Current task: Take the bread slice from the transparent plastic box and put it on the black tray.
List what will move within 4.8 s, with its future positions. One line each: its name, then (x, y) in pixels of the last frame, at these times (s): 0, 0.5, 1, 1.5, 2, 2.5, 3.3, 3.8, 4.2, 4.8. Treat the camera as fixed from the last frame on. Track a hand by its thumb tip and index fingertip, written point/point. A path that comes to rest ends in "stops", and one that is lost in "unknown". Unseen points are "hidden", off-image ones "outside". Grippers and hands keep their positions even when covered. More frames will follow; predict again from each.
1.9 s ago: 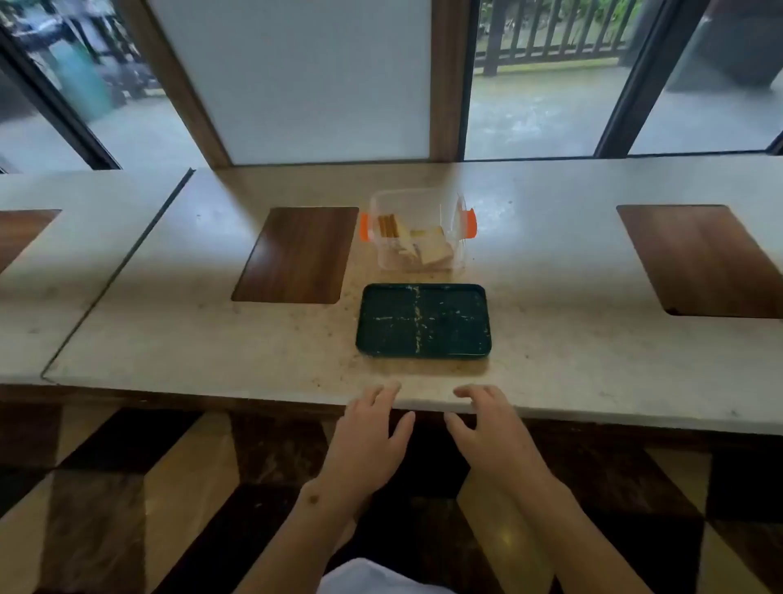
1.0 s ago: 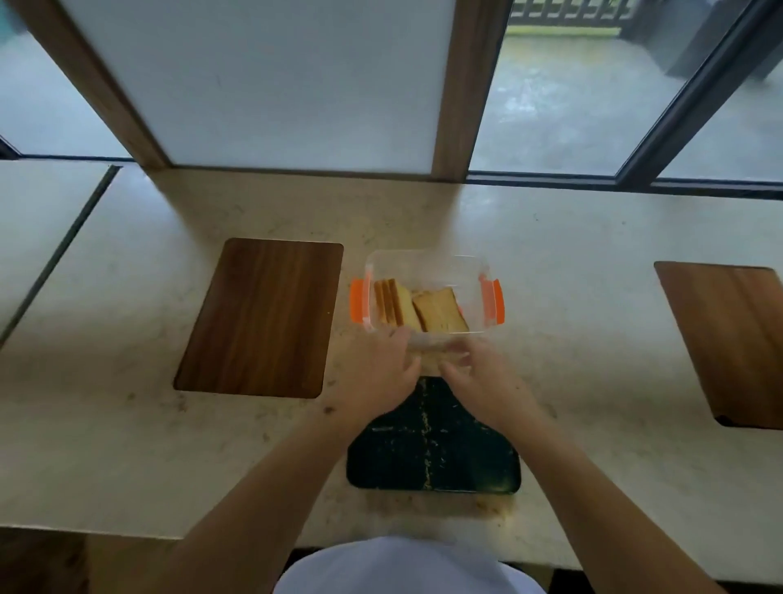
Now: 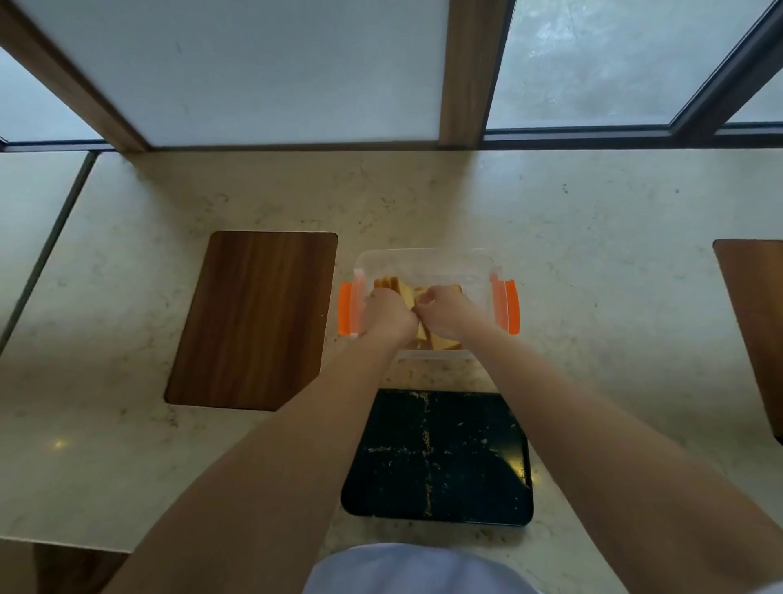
bread slice: hidden hidden (416, 289) (422, 300) (422, 307) (425, 302) (432, 304) (432, 305) (438, 302) (448, 351)
bread slice: (380, 285) (380, 285) (402, 283) (401, 291) (401, 292) (401, 294) (409, 294) (408, 296) (412, 299) (365, 351)
bread slice: (411, 306) (431, 305) (435, 336) stops
left hand: (408, 311)/(395, 311) (419, 313)/(390, 287) (409, 293)/(400, 283) (408, 305)/(399, 296) (410, 303)/(409, 307) (392, 306)/(401, 313) (408, 309)/(415, 314) (416, 309)/(402, 296) (393, 302)/(403, 311) (347, 364)/(343, 344)
right hand: (418, 310)/(419, 307) (434, 314)/(457, 293) (419, 287)/(418, 276) (419, 289)/(421, 281) (426, 290)/(422, 285) (436, 291)/(435, 287) (436, 309)/(438, 308) (432, 309)/(433, 306) (444, 305)/(440, 308) (456, 345)/(453, 337)

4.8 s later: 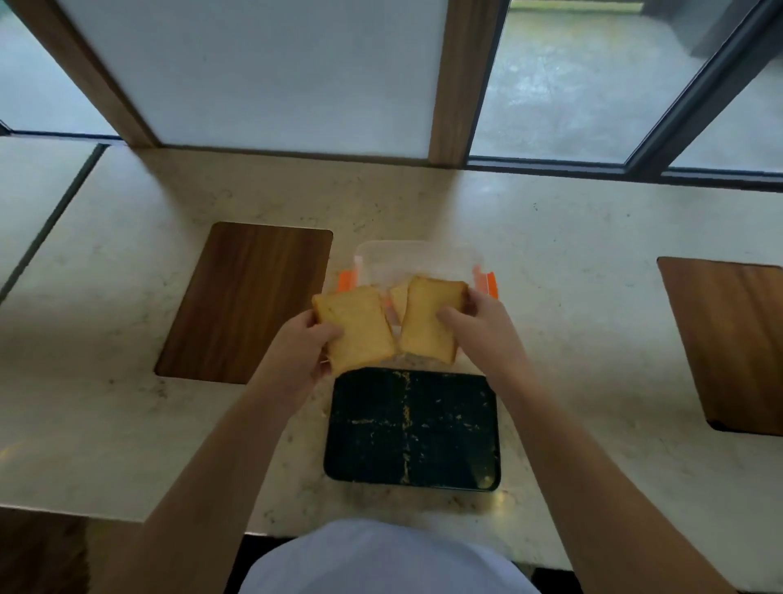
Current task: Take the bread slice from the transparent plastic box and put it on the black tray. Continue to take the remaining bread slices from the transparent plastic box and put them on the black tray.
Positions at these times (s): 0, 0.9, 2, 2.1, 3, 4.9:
bread slice: (432, 318) (369, 407) (358, 392) (375, 390) stops
bread slice: (355, 328) (308, 460) (329, 444) (341, 440) (369, 446) (371, 456)
left hand: (342, 325)/(339, 312) (295, 456)/(296, 437) (315, 442)/(310, 422) (328, 445)/(326, 421) (342, 439)/(336, 425) unknown
right hand: (439, 310)/(437, 304) (366, 397)/(366, 386) (360, 415)/(376, 394) (367, 422)/(379, 422) (391, 429)/(402, 421) (432, 276)/(437, 275)

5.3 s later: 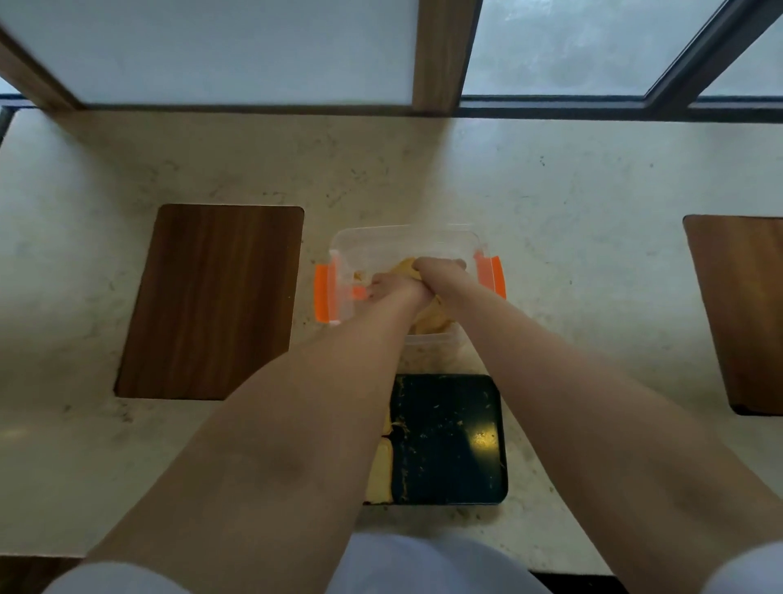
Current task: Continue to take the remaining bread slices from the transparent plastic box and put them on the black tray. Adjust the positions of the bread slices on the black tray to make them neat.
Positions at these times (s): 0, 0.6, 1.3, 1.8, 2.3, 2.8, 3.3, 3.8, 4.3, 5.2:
bread slice: (431, 312) (414, 305) (440, 281) (445, 460) (463, 414) stops
bread slice: hidden (381, 277) (402, 262) (367, 447) (363, 454) (371, 457) (425, 478) (468, 488) (473, 485) (457, 498)
right hand: (414, 264)/(443, 271) (414, 280)/(417, 286) (442, 290)/(446, 280) (456, 470)/(458, 462) (460, 428)/(457, 423) (455, 438)/(459, 439) (454, 462)/(463, 427) (482, 456)/(481, 448) (493, 456)/(499, 439) (445, 439)/(445, 423)

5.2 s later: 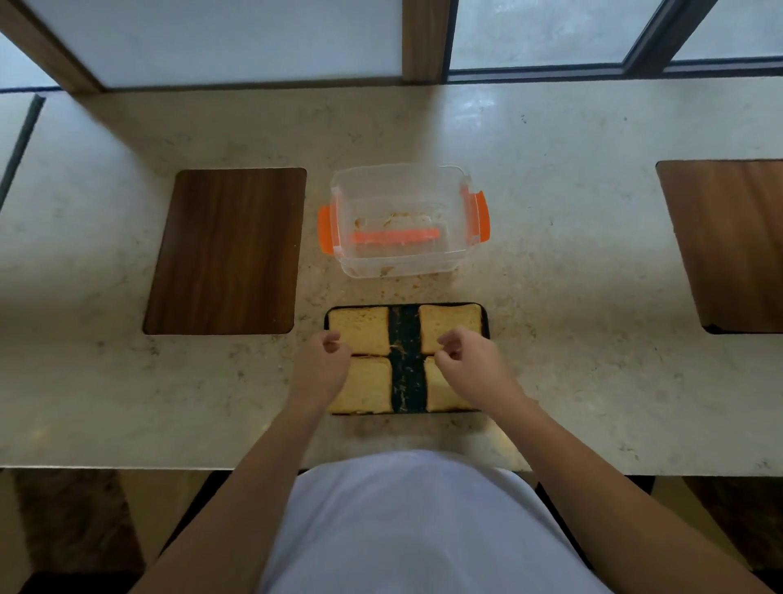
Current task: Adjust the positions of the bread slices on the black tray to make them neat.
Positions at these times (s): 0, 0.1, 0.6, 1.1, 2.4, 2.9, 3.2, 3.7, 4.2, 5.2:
bread slice: (449, 326) (449, 326) (449, 326) (449, 326) (449, 326) (449, 326) (449, 326) (449, 326) (451, 327) (434, 330)
left hand: (345, 342)/(341, 331) (327, 344)/(331, 333) (315, 359)/(328, 336) (331, 353)/(341, 332) (343, 349)/(332, 337) (350, 344)/(352, 348) (348, 341)/(348, 342) (377, 332)/(369, 321) (440, 333)/(426, 319) (435, 388)/(414, 357)
right hand: (437, 348)/(437, 339) (409, 347)/(412, 337) (378, 340)/(395, 322) (391, 338)/(403, 325) (399, 354)/(412, 337) (391, 348)/(406, 348) (382, 349)/(397, 350) (433, 335)/(443, 320) (465, 341)/(481, 327) (475, 367)/(484, 357)

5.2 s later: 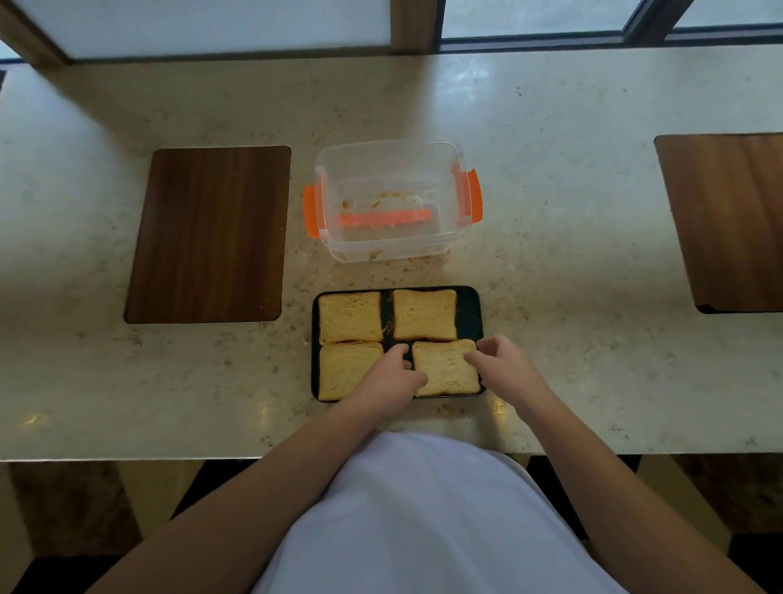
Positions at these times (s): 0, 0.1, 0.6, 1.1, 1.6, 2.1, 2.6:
bread slice: (445, 367) (440, 368) (429, 368) (437, 368) stops
left hand: (425, 374)/(404, 342) (424, 375)/(407, 346) (407, 349)/(391, 325) (410, 336)/(397, 312) (420, 333)/(409, 315) (430, 335)/(420, 320) (413, 343)/(407, 324)
right hand: (466, 352)/(476, 342) (461, 352)/(470, 342) (456, 333)/(466, 323) (450, 328)/(455, 317) (462, 327)/(457, 321) (470, 326)/(463, 323) (453, 333)/(462, 322)

